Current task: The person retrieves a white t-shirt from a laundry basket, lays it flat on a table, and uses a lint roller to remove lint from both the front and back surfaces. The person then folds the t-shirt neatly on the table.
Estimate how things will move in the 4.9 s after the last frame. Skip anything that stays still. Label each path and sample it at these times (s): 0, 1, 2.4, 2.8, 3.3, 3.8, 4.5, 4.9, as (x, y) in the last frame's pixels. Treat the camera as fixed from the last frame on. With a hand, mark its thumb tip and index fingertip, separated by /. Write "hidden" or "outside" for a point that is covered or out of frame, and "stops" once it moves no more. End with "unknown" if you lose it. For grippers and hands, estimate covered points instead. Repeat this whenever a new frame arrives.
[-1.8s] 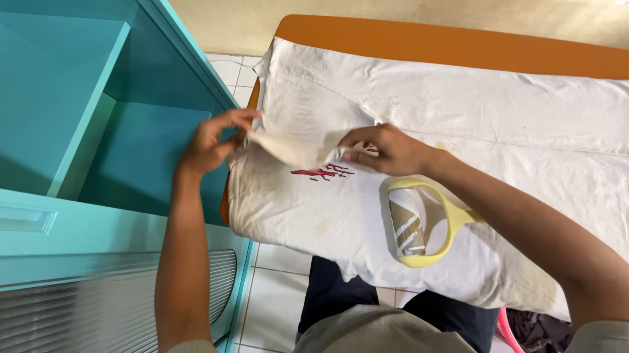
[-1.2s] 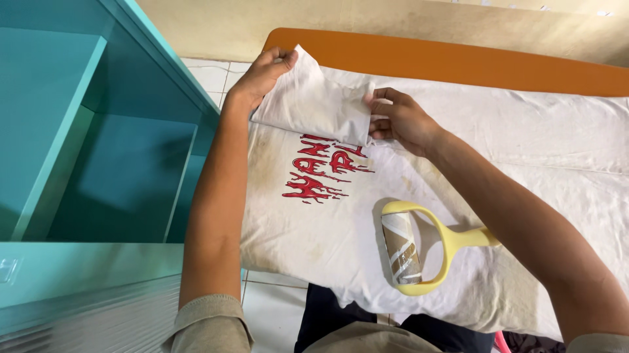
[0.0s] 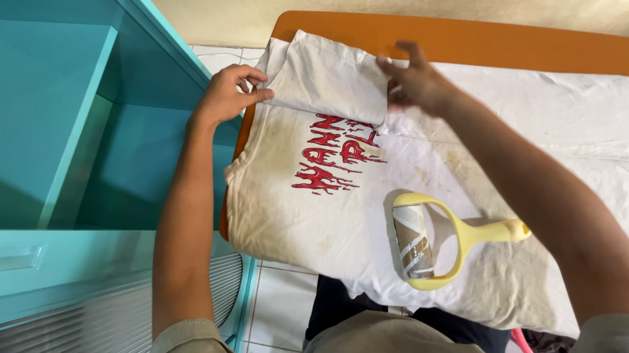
left hand: (272, 94)/(264, 80) (269, 70)/(265, 49) (270, 56)/(268, 52) (324, 39)/(312, 34) (338, 61)/(326, 34) (312, 86)/(299, 55) (347, 75)/(337, 46) (330, 73)/(328, 61)
right hand: (381, 63)/(400, 47) (389, 70)/(394, 62) (384, 116)/(392, 77) (386, 95)/(404, 90) (388, 82)/(395, 60) (374, 143)/(360, 108) (407, 106)/(404, 71) (511, 138)/(510, 104)

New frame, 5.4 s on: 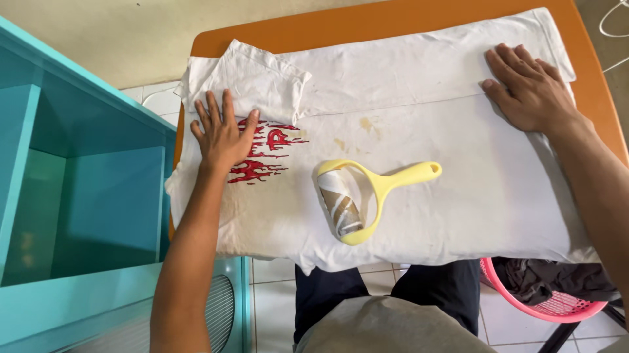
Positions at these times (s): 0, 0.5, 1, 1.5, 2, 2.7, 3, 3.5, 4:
white t-shirt with red lettering: (378, 145) (382, 142) (380, 143) (373, 131) (358, 152) (345, 153) (366, 188) (358, 157) (384, 141)
yellow lint roller: (362, 196) (362, 196) (362, 196) (350, 188) (410, 169) (184, 187) (289, 169) (467, 144) (272, 173)
left hand: (256, 114)/(225, 90) (257, 102)/(228, 80) (254, 99)/(228, 78) (234, 128)/(217, 110) (179, 149)/(170, 151) (173, 152)/(181, 161) (174, 153)/(178, 158) (164, 151)/(171, 157) (168, 151)/(173, 154)
right hand: (489, 84)/(494, 53) (492, 76)/(499, 44) (494, 75)/(501, 45) (373, 171)/(363, 137) (437, 153)/(436, 122) (214, 165)/(218, 131) (322, 147)/(327, 122) (496, 129)/(503, 113) (290, 148)/(291, 129)

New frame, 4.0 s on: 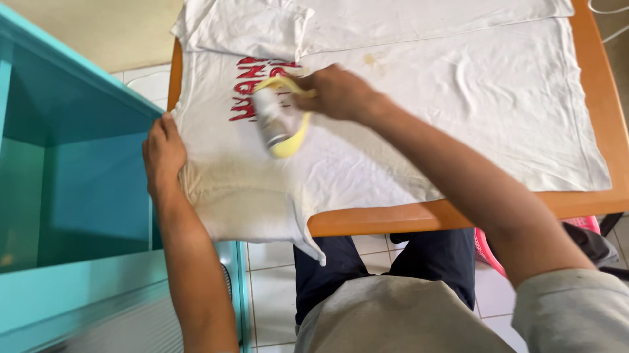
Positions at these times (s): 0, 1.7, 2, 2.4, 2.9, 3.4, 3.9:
yellow lint roller: (285, 113) hidden (536, 43) (427, 113) (456, 122) (489, 131) (618, 135)
left hand: (167, 113)/(170, 120) (334, 69)/(325, 40) (341, 70)/(337, 51) (366, 95)/(368, 66) (374, 91)/(368, 60) (373, 89)/(370, 60) (370, 112)/(370, 81)

